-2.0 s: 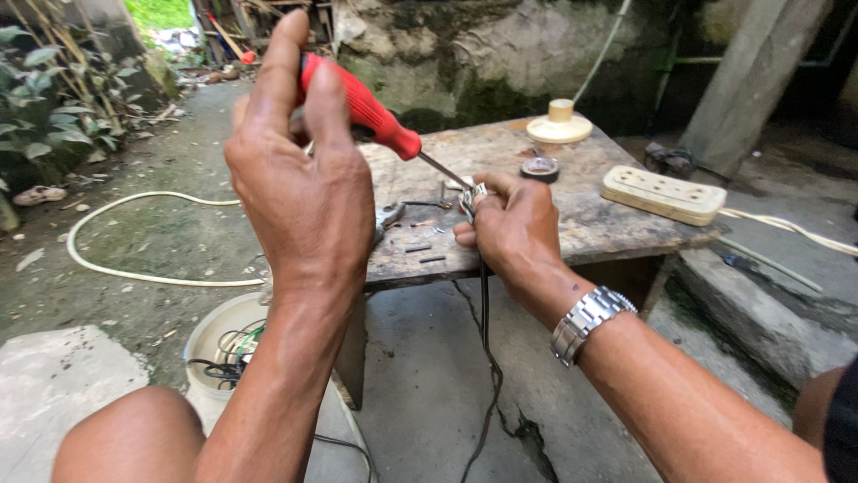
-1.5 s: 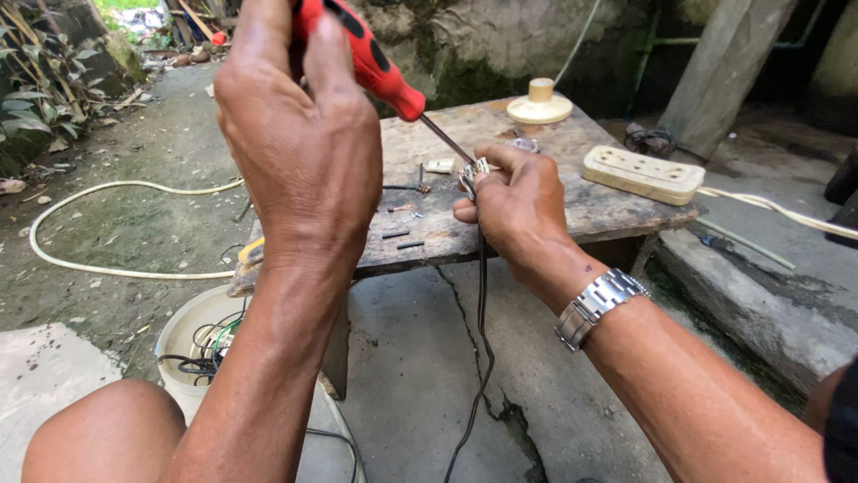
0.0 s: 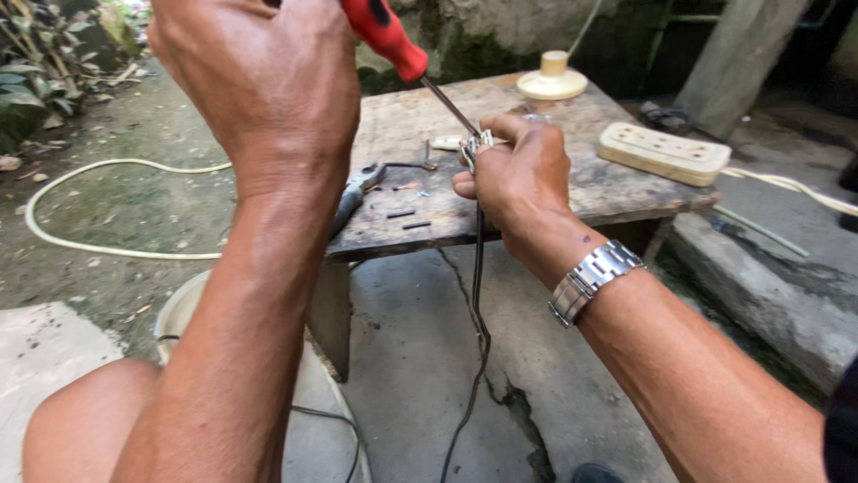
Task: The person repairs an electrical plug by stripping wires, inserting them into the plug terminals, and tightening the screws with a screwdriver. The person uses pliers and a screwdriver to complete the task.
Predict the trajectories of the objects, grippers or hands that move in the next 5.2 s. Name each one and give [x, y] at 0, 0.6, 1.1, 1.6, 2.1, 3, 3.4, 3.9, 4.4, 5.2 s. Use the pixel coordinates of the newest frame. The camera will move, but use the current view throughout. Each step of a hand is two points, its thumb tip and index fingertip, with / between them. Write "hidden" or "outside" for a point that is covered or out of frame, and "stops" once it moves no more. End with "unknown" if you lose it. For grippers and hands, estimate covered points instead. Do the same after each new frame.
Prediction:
red-handled screwdriver: [402, 54] [406, 53] [471, 56] [464, 96] [382, 127] [359, 152] [392, 161] [396, 179] [410, 163] [423, 162]
white plug with black cord: [477, 146] [478, 142] [528, 141] [527, 174] [479, 188] [468, 163] [499, 147] [495, 149] [503, 144] [503, 140]
left hand: outside/[357, 1] outside outside/[423, 8] [384, 11]/[416, 51] [275, 38]/[311, 30] [275, 118]/[251, 70] [337, 150]/[343, 146] [364, 149]/[401, 190] [399, 148]/[399, 161] [421, 157]/[414, 184]
right hand: [485, 148]/[480, 122] [485, 145]/[484, 116] [536, 156]/[533, 116] [535, 179]/[533, 149] [490, 203]/[485, 163] [487, 178]/[466, 146] [515, 151]/[496, 123] [510, 147]/[488, 122] [520, 142]/[497, 117] [518, 138]/[500, 113]

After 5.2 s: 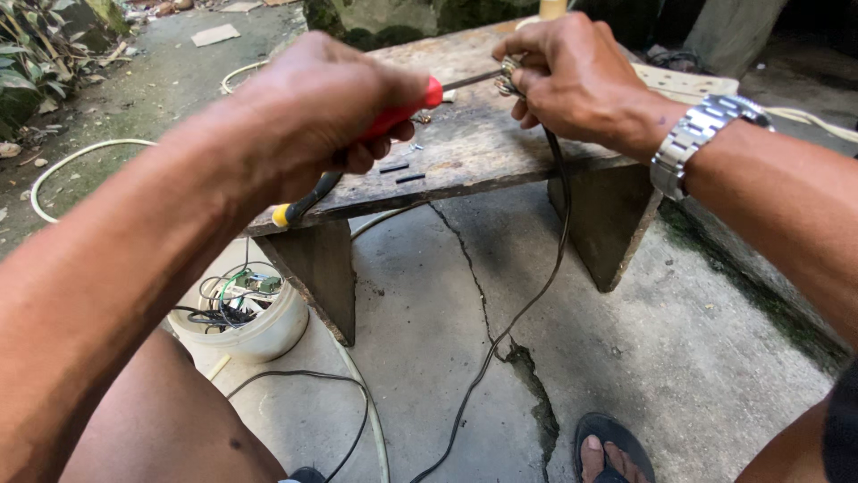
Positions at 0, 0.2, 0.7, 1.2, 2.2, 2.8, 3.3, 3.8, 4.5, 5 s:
red-handled screwdriver: [424, 94] [404, 117] [415, 97] [435, 107] [364, 120] [351, 106] [385, 129] [367, 113] [413, 127] [421, 128]
white plug with black cord: [509, 75] [504, 79] [510, 73] [505, 79] [476, 80] [464, 58] [472, 92] [472, 71] [484, 105] [485, 107]
left hand: [421, 86]/[415, 119] [413, 82]/[422, 127] [418, 53]/[429, 103] [439, 104]/[435, 108] [373, 88]/[391, 116] [339, 60]/[367, 97] [384, 123]/[385, 144] [368, 77]/[387, 107] [422, 118]/[420, 142] [426, 128]/[419, 139]
right hand: [525, 71]/[505, 46] [517, 75]/[499, 52] [522, 65]/[506, 43] [529, 73]/[502, 52] [502, 81]/[472, 57] [484, 58]/[457, 37] [498, 92]/[467, 69] [495, 68]/[463, 43] [513, 106]/[478, 84] [513, 109]/[477, 82]

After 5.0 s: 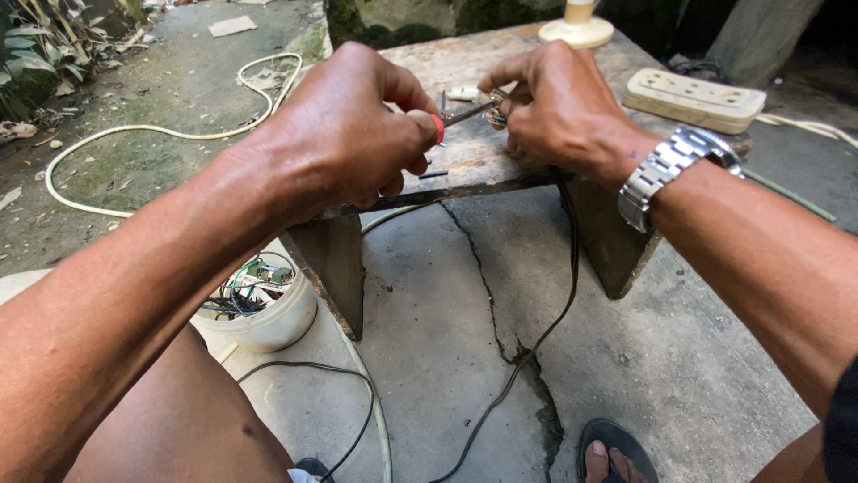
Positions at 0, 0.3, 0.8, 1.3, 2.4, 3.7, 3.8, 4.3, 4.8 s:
red-handled screwdriver: [436, 127] [412, 123] [407, 61] [425, 75] [435, 83] [413, 58] [409, 52] [398, 65] [398, 65]
white plug with black cord: [497, 107] [498, 90] [471, 87] [480, 82] [547, 63] [543, 72] [533, 67] [490, 61] [499, 61]
short bent black wire piece: hidden hidden hidden hidden hidden hidden [437, 94] [438, 101] [472, 123]
left hand: [440, 127]/[432, 138] [418, 107]/[427, 136] [453, 82]/[431, 109] [468, 87]/[456, 105] [428, 112]/[419, 106] [435, 88]/[426, 98] [439, 73]/[433, 86] [430, 56]/[420, 72] [432, 67]/[431, 83]
right hand: [526, 110]/[490, 83] [518, 91]/[494, 67] [484, 96]/[473, 78] [491, 89]/[485, 72] [500, 87]/[509, 83] [494, 89]/[506, 104] [486, 88]/[497, 104] [447, 74]/[455, 99] [449, 85]/[458, 88]

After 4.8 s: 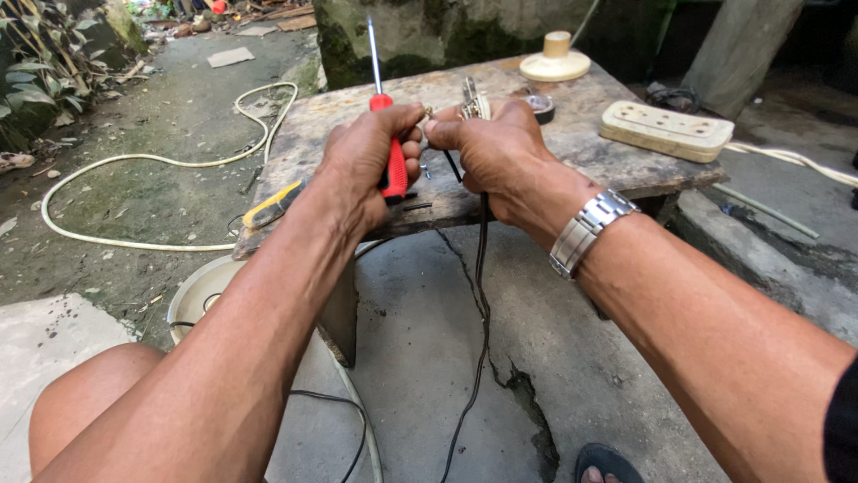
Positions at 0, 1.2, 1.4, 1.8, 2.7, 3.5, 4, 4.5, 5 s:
red-handled screwdriver: [382, 107] [386, 107] [378, 110] [387, 93] [394, 91] [385, 92] [374, 105] [376, 103] [381, 106]
white plug with black cord: [476, 105] [476, 102] [481, 102] [473, 102] [456, 106] [470, 81] [458, 83] [459, 86] [460, 92]
short bent black wire piece: [452, 164] [458, 185] [435, 187] stops
left hand: [414, 108]/[414, 123] [406, 121]/[415, 135] [405, 120]/[409, 137] [424, 98]/[417, 113] [436, 97]/[432, 93] [429, 103]/[422, 102] [412, 98]/[417, 105] [415, 95]/[415, 103] [421, 103]/[422, 101]
right hand: [430, 127]/[439, 129] [442, 137]/[451, 143] [456, 136]/[462, 128] [456, 117]/[450, 130] [454, 106]/[431, 109] [448, 115]/[446, 104] [431, 106]/[421, 108] [432, 105]/[420, 107] [433, 116]/[426, 116]

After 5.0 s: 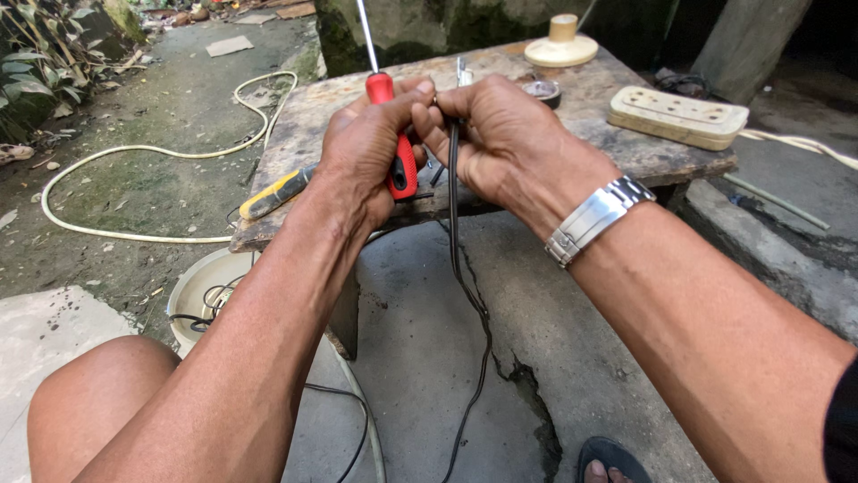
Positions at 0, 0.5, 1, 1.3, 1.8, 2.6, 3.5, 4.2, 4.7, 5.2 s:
red-handled screwdriver: [381, 90] [377, 85] [373, 84] [372, 83] [367, 83] [358, 73] [350, 79] [359, 75] [362, 80] [370, 79]
white plug with black cord: [464, 75] [460, 78] [460, 76] [457, 72] [444, 55] [437, 64] [425, 67] [432, 73] [432, 78] [435, 89]
left hand: [422, 87]/[424, 85] [425, 93]/[423, 90] [417, 82]/[424, 91] [424, 84]/[424, 87] [410, 66]/[420, 86] [413, 70]/[413, 71] [403, 69]/[398, 75] [410, 79]/[405, 80] [410, 88]/[405, 89] [419, 94]/[404, 96]
right hand: [435, 101]/[429, 101] [438, 101]/[430, 104] [438, 97]/[427, 98] [437, 91]/[429, 95] [428, 79]/[421, 87] [433, 92]/[417, 93] [431, 82]/[411, 69] [431, 89]/[417, 88] [430, 92]/[420, 90] [433, 102]/[421, 117]

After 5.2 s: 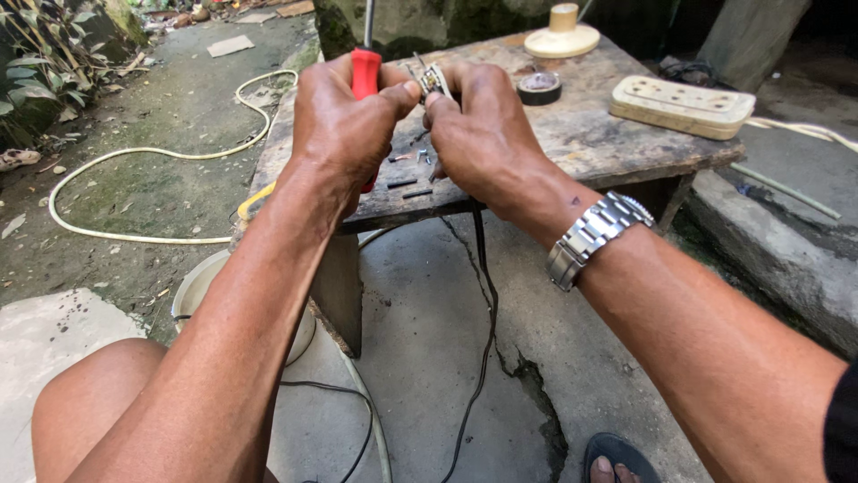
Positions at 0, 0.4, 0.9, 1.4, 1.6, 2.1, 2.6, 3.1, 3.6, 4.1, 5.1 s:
red-handled screwdriver: [366, 74] [359, 78] [361, 85] [377, 89] [391, 136] [404, 138] [412, 151] [415, 151] [412, 151] [401, 145] [391, 127]
white plug with black cord: [432, 82] [435, 80] [438, 81] [454, 95] [494, 95] [497, 96] [499, 101] [499, 102] [496, 104] [483, 104] [478, 118]
left hand: [415, 87]/[400, 90] [415, 87]/[404, 93] [416, 91]/[411, 100] [418, 75]/[422, 104] [413, 125]/[407, 153] [396, 151]/[410, 141] [397, 165]/[405, 150] [404, 164]/[408, 153] [403, 162]/[414, 167] [390, 149]/[401, 173] [376, 118]/[370, 145]
right hand: [430, 95]/[418, 111] [429, 90]/[417, 110] [432, 97]/[425, 120] [448, 107]/[438, 124] [486, 108]/[485, 122] [490, 111]/[486, 124] [493, 117]/[488, 132] [493, 119]/[488, 132] [491, 116]/[484, 132] [479, 118]/[469, 127] [477, 128]/[468, 136]

